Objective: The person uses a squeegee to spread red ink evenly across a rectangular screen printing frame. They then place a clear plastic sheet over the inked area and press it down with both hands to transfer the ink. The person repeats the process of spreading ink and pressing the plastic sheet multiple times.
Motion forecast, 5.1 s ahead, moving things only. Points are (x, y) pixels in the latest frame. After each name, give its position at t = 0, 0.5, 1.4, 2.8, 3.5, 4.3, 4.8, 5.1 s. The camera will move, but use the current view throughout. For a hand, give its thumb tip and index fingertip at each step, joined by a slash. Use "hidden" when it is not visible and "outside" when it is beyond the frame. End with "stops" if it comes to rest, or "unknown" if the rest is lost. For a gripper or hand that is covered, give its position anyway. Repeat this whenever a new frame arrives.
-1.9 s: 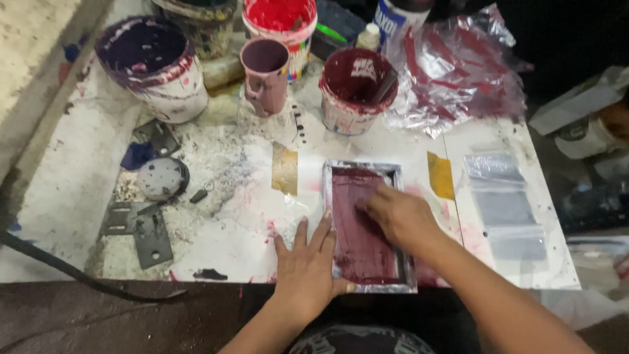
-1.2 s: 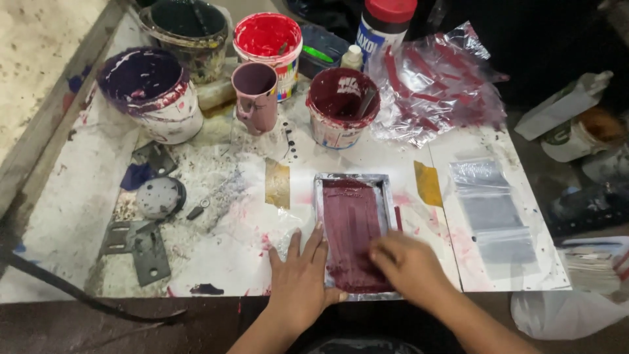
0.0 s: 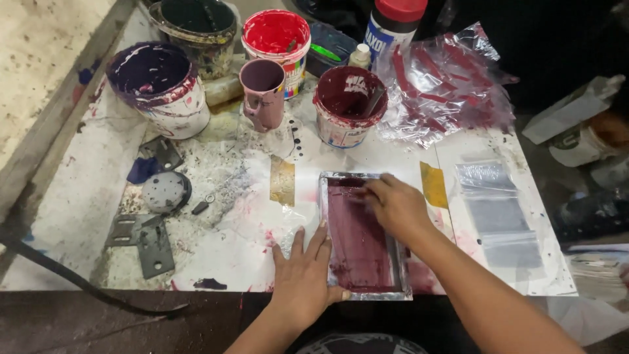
small yellow-orange squeegee: (365, 196) (362, 282) (368, 291) stops
left hand: (349, 294)/(328, 241) (348, 295)/(327, 241) (344, 272)/(327, 241) (272, 233)/(264, 225) (291, 236)/(282, 225) (294, 237)/(278, 218) (301, 240)/(289, 225) (298, 242)/(287, 227)
right hand: (369, 196)/(366, 188) (372, 291)/(363, 284) (426, 282)/(426, 265) (479, 256)/(483, 241) (509, 248)/(527, 238) (466, 249)/(475, 234) stops

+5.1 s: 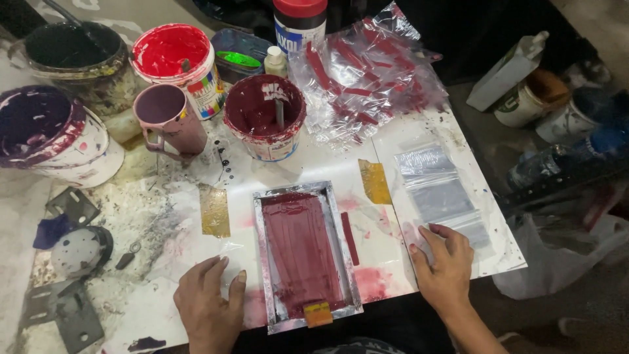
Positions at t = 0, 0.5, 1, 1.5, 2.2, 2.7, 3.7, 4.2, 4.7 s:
small yellow-orange squeegee: (317, 314) (317, 314) (313, 317) (309, 309) (283, 221) (294, 315) (296, 320) (299, 332) (243, 345)
left hand: (240, 277)/(224, 263) (243, 277)/(231, 263) (262, 295)/(250, 273) (295, 322)/(267, 280) (299, 325)/(271, 283) (299, 326)/(269, 287) (299, 326)/(269, 285) (280, 307)/(266, 281) (269, 280)/(254, 273)
right hand: (414, 248)/(421, 229) (409, 258)/(413, 241) (316, 340)/(312, 310) (312, 310)/(312, 309) (289, 224)/(286, 219) (304, 320)/(297, 315) (314, 316)/(310, 317) (315, 344)/(311, 314) (356, 297)/(352, 278)

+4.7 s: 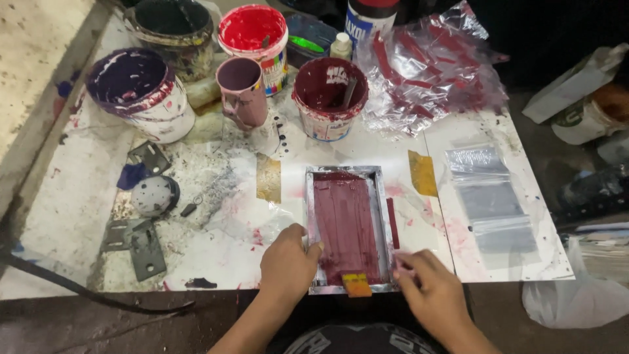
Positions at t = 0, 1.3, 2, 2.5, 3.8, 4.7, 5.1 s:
rectangular metal screen printing frame: (348, 229) (345, 224) (290, 231) (303, 228) stops
left hand: (317, 242)/(303, 236) (304, 236)/(298, 246) (252, 245)/(244, 248) (264, 241)/(257, 252) stops
right hand: (397, 272)/(395, 255) (428, 252)/(427, 241) (433, 248)/(432, 237) stops

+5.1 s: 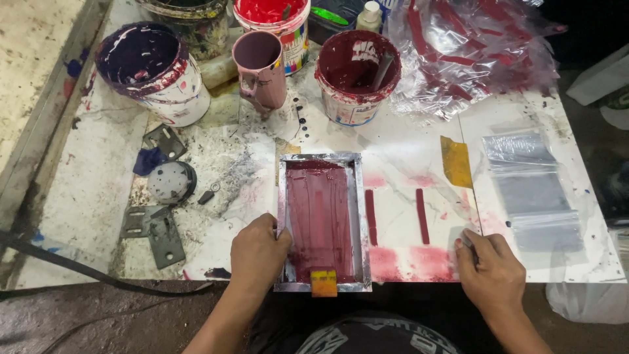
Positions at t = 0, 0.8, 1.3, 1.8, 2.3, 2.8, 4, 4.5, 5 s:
small yellow-orange squeegee: (323, 283) (323, 283) (323, 283) (300, 288) (299, 276) (288, 234) (304, 179) (305, 188) (278, 180)
left hand: (282, 233)/(274, 240) (284, 233)/(275, 238) (285, 230)/(277, 233) (290, 260)/(281, 225) (308, 290)/(284, 228) stops
right hand: (464, 240)/(467, 232) (464, 241)/(466, 231) (465, 239)/(468, 231) (319, 307)/(316, 274) (325, 271)/(332, 271) (316, 219)/(316, 224) (325, 169)/(331, 173) (326, 182)/(331, 180) (298, 181)/(295, 176)

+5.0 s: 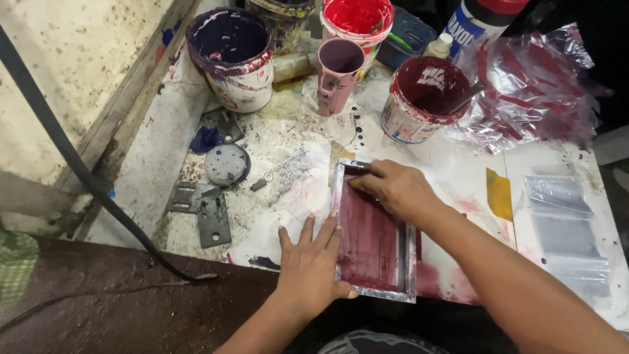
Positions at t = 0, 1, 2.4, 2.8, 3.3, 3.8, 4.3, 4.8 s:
small yellow-orange squeegee: (359, 183) (376, 189) (370, 182) (364, 279) (386, 188) (379, 181) (372, 173) (373, 263)
right hand: (360, 187)/(357, 182) (384, 188)/(383, 192) (375, 182)/(380, 184) (371, 291)/(363, 279) (390, 186)/(387, 186) (386, 178)/(390, 186) (382, 171)/(383, 171) (379, 267)/(384, 270)

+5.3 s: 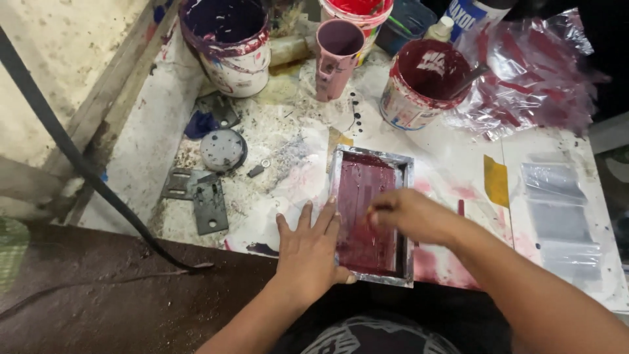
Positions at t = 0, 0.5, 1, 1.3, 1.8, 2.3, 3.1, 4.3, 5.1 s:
rectangular metal screen printing frame: (371, 215) (371, 215) (371, 215) (371, 215) (371, 215) (371, 215) (371, 215) (299, 178) (264, 166)
small yellow-orange squeegee: (370, 227) (373, 169) (371, 174) (372, 168) (359, 173) (358, 272) (385, 279) (299, 225) (299, 225)
left hand: (353, 279)/(336, 218) (354, 280)/(336, 218) (355, 281)/(336, 217) (353, 281)/(336, 219) (354, 280)/(333, 219) (351, 279)/(334, 217) (336, 240)/(334, 212) (259, 183)/(252, 189) (209, 157)/(209, 164)
right hand: (371, 216)/(368, 225) (378, 167)/(380, 166) (378, 177)/(378, 171) (376, 170)/(378, 164) (362, 179)/(367, 177) (363, 277)/(369, 281) (375, 300)/(383, 265) (499, 260)/(506, 248) (506, 256)/(517, 239)

